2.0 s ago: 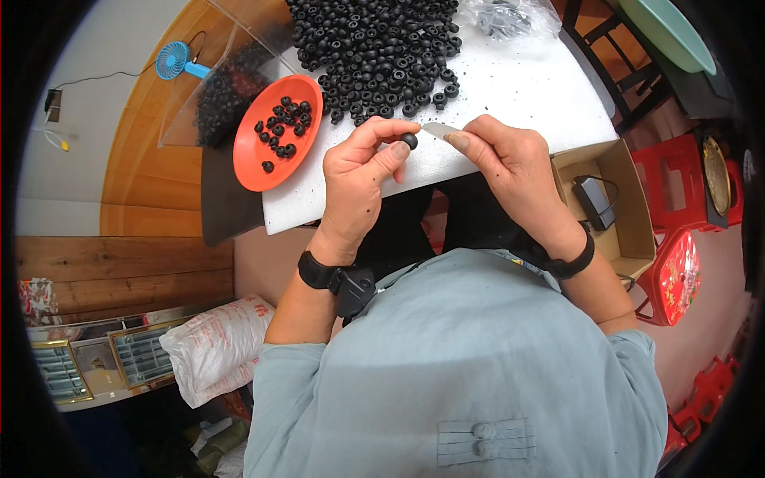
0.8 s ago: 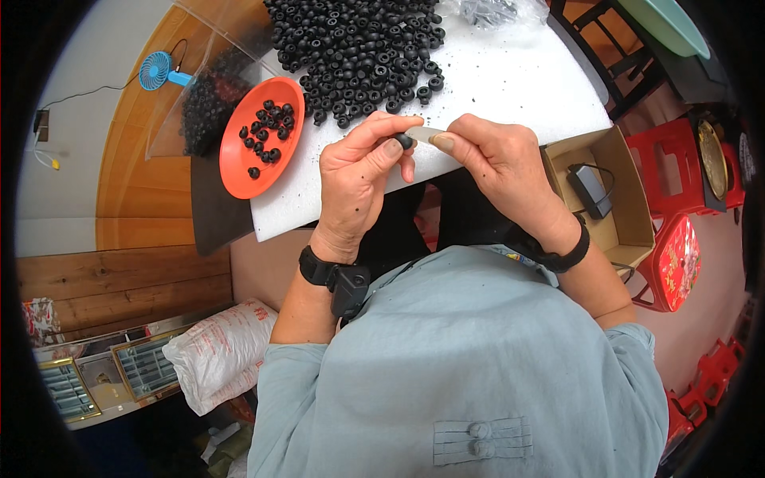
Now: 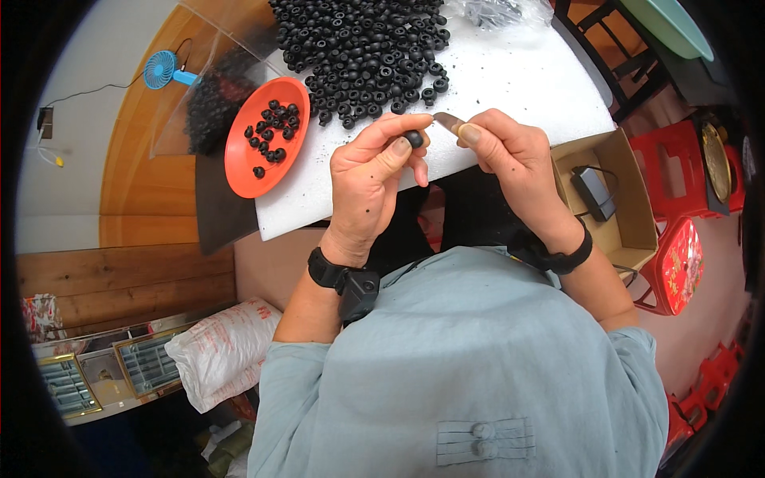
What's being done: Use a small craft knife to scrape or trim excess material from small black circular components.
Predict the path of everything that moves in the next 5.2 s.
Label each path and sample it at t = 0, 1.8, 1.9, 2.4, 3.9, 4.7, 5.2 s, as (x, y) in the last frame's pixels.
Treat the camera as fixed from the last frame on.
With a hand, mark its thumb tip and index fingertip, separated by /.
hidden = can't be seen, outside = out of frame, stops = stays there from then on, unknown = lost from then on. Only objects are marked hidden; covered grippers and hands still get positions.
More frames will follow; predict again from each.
small craft knife: (454, 124) (464, 116) (461, 117) (433, 121) (427, 138) (427, 135) (458, 121)
small black circular component: hidden (416, 126) (412, 127) (400, 129) (401, 136) (402, 135) hidden
left hand: (406, 141)/(423, 119) (414, 135)/(414, 118) (411, 137)/(412, 121) (388, 131)/(408, 112) (398, 132)/(417, 115) (390, 131)/(408, 114) (374, 99)/(376, 89)
right hand: (462, 131)/(461, 143) (472, 125)/(470, 142) (472, 124)/(470, 140) (446, 125)/(455, 138) (438, 141)/(453, 149) (439, 137)/(455, 147) (470, 125)/(463, 145)

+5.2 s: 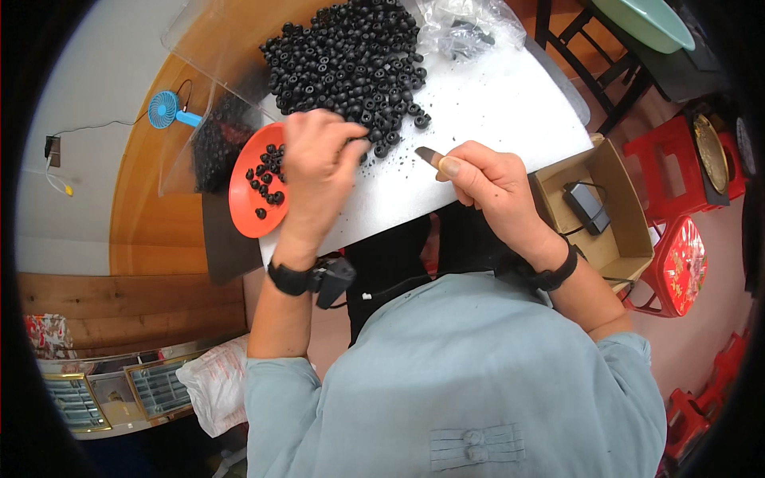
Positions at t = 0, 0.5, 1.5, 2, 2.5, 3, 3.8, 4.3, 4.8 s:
small craft knife: (434, 159) (464, 143) (432, 158) (426, 157) (412, 167) (411, 169) (408, 181) stops
small black circular component: hidden hidden (386, 168) (387, 172) (381, 174) (385, 178) (384, 182) stops
left hand: (358, 143)/(359, 133) (401, 139)/(404, 135) (382, 175)/(383, 156) (382, 179)/(387, 163) (378, 176)/(391, 153) (380, 179)/(395, 154) (382, 182)/(398, 161) (383, 184)/(400, 160) (385, 188)/(403, 165)
right hand: (445, 163)/(442, 181) (475, 148)/(461, 169) (443, 163)/(447, 177) (436, 163)/(443, 173) (418, 167)/(439, 178) (417, 171)/(439, 180) (419, 182)/(439, 187) stops

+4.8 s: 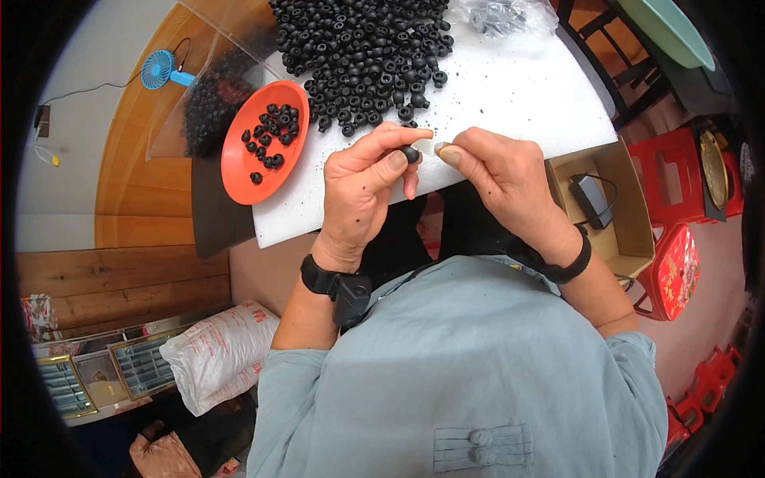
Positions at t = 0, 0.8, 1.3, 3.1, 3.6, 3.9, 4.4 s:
small craft knife: (434, 147) (437, 148) (472, 131) (445, 129) (432, 132) stops
small black circular component: (409, 154) (414, 153) (361, 132) hidden hidden hidden hidden
left hand: (406, 156)/(427, 133) (405, 149)/(425, 132) (353, 132)/(365, 109) (399, 140)/(409, 123) (390, 134)/(412, 112) stops
right hand: (444, 153)/(466, 161) (444, 156)/(466, 161) (480, 140)/(475, 158) (458, 137)/(459, 147) (443, 133)/(459, 151) stops

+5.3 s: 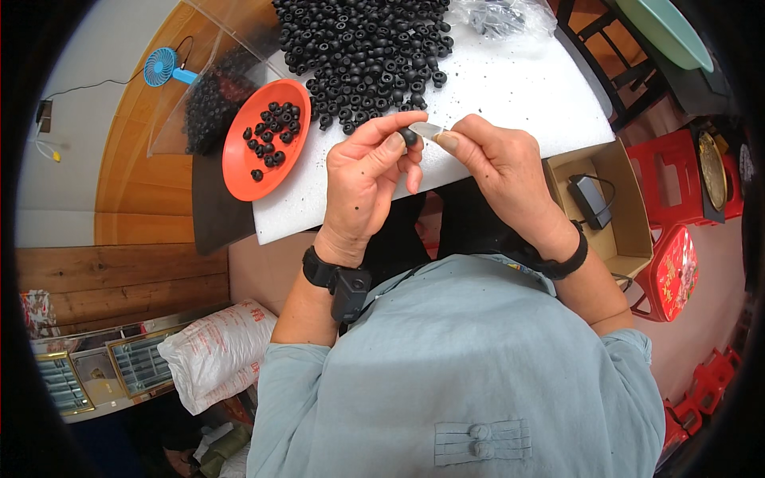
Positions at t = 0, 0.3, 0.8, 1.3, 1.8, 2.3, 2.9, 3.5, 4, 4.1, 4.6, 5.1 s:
small craft knife: (433, 133) (432, 134) (432, 135) (427, 143) (433, 136) (442, 134) (442, 135) (441, 146) (437, 144) (440, 144) (437, 145) (444, 142)
left hand: (395, 134)/(419, 116) (395, 135)/(419, 114) (395, 136)/(420, 116) (395, 137)/(418, 119) (399, 134)/(423, 119) (279, 121)/(278, 104) (319, 363)/(314, 361) (321, 378)/(314, 379) (325, 396)/(317, 399) (327, 396)/(319, 399) (323, 355)/(316, 363) (379, 120)/(379, 107)

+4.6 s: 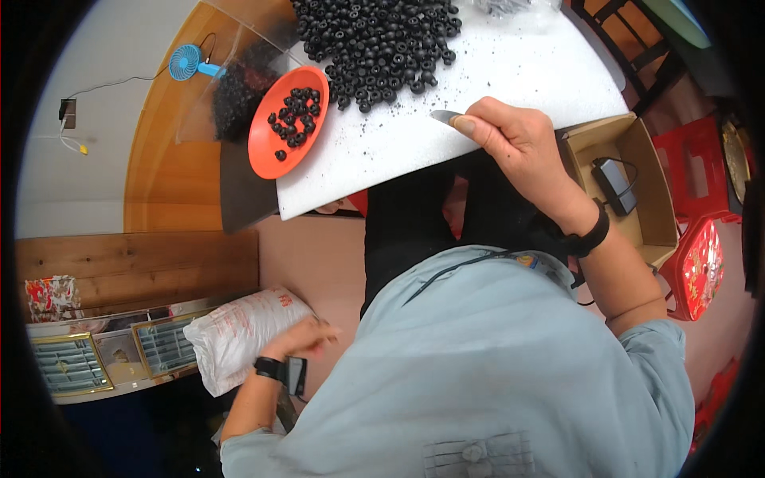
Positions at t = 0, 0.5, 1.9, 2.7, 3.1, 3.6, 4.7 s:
small craft knife: (449, 118) (456, 116) (447, 106) (444, 111) (444, 114) (466, 108) (475, 110)
small black circular component: hidden hidden (421, 113) (418, 113) (419, 116) (294, 104) hidden
left hand: (341, 334)/(334, 342) (395, 98)/(394, 87) (417, 116)/(433, 98) (419, 117)/(434, 93) (420, 119)/(437, 101) (295, 105)/(296, 83) (414, 93)/(413, 88)
right hand: (463, 120)/(470, 129) (463, 118)/(472, 127) (453, 109)/(472, 121) (452, 115)/(474, 126) (449, 118)/(476, 130) (476, 111)/(477, 126) (485, 113)/(479, 123)

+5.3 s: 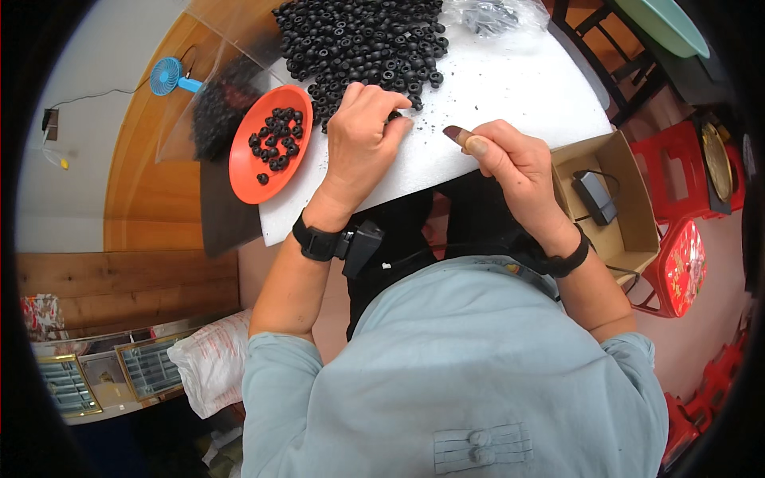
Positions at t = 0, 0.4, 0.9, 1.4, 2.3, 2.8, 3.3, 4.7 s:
small craft knife: (460, 136) (460, 135) (458, 137) (426, 131) (437, 135) (438, 137) (439, 137) (458, 142)
small black circular component: (396, 116) (389, 114) (390, 115) (390, 132) (410, 138) (412, 138) (414, 139) hidden
left hand: (403, 120)/(404, 108) (387, 119)/(380, 106) (389, 121)/(387, 110) (389, 138)/(394, 124) (402, 138)/(420, 117) unknown
right hand: (471, 140)/(466, 147) (472, 140)/(467, 147) (470, 140)/(465, 149) (438, 136)/(457, 143) (447, 138)/(458, 149) (449, 140)/(459, 152) (449, 139)/(460, 152) (465, 145)/(468, 154)

